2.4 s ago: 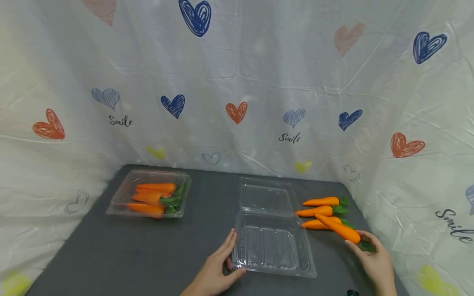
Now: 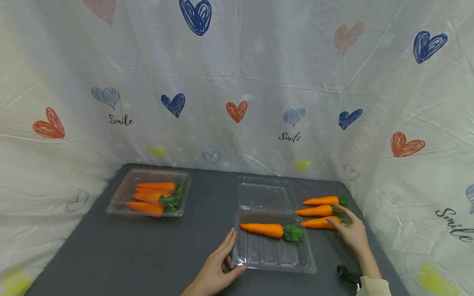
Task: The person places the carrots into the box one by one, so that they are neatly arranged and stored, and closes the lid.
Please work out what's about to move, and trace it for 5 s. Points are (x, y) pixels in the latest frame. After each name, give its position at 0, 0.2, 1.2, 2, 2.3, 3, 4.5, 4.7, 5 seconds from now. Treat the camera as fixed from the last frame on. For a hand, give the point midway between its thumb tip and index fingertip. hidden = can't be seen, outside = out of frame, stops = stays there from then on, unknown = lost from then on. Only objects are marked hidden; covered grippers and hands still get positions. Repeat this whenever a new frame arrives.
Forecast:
orange carrot with green leaves: (325, 223) (327, 222) (337, 219) (285, 232) (275, 241) (271, 244) stops
right hand: (329, 212) (328, 216) (336, 219) (286, 232) (276, 242) (275, 242) (324, 212) (323, 213) (322, 215)

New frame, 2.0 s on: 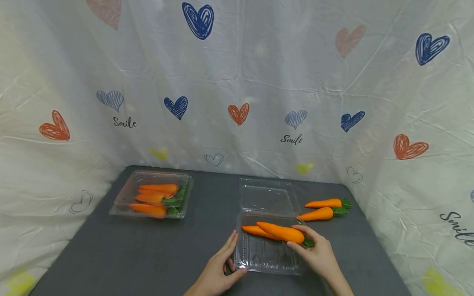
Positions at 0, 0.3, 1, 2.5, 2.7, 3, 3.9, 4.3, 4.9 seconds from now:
orange carrot with green leaves: (287, 234) (276, 243) (272, 246) stops
orange carrot with green leaves: (321, 214) (321, 214) (321, 214) (320, 214) (322, 216) (321, 217) (333, 216) (316, 219) (272, 253)
right hand: (288, 234) (278, 244) (276, 244) (327, 214) (325, 216) (324, 218) (340, 217) (323, 221) (277, 252)

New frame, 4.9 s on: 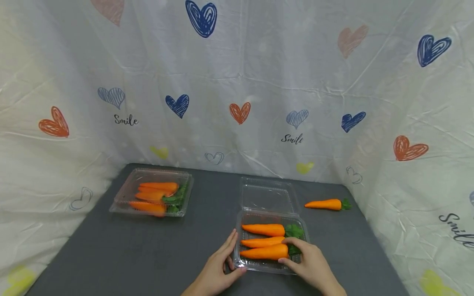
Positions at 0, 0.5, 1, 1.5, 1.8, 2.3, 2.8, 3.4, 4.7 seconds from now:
orange carrot with green leaves: (329, 205) (329, 205) (329, 205) (329, 205) (329, 204) (328, 207) (330, 204) (303, 218) (269, 234)
right hand: (277, 252) (276, 256) (297, 226) (333, 203) (336, 201) (332, 208) (334, 208) (308, 222) (288, 223)

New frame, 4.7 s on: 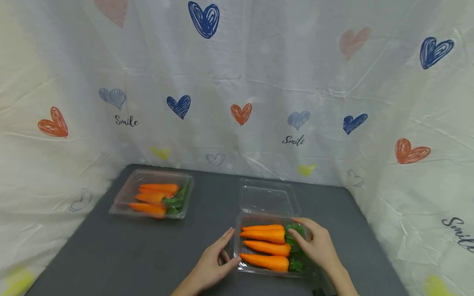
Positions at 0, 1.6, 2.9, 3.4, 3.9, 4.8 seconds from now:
orange carrot with green leaves: (270, 227) (270, 227) (272, 237) (272, 234) (271, 231) (311, 208)
orange carrot with green leaves: (273, 249) (273, 249) (276, 260) (275, 258) (275, 254) (319, 225)
orange carrot with green leaves: (273, 263) (273, 263) (274, 273) (273, 271) (272, 268) (320, 237)
orange carrot with green leaves: (270, 236) (270, 237) (272, 245) (272, 243) (271, 241) (314, 215)
clear plastic clamshell box: (273, 238) (274, 244) (275, 254) (274, 252) (273, 248) (320, 220)
left hand: (237, 242) (236, 217) (238, 261) (237, 258) (237, 256) (300, 225)

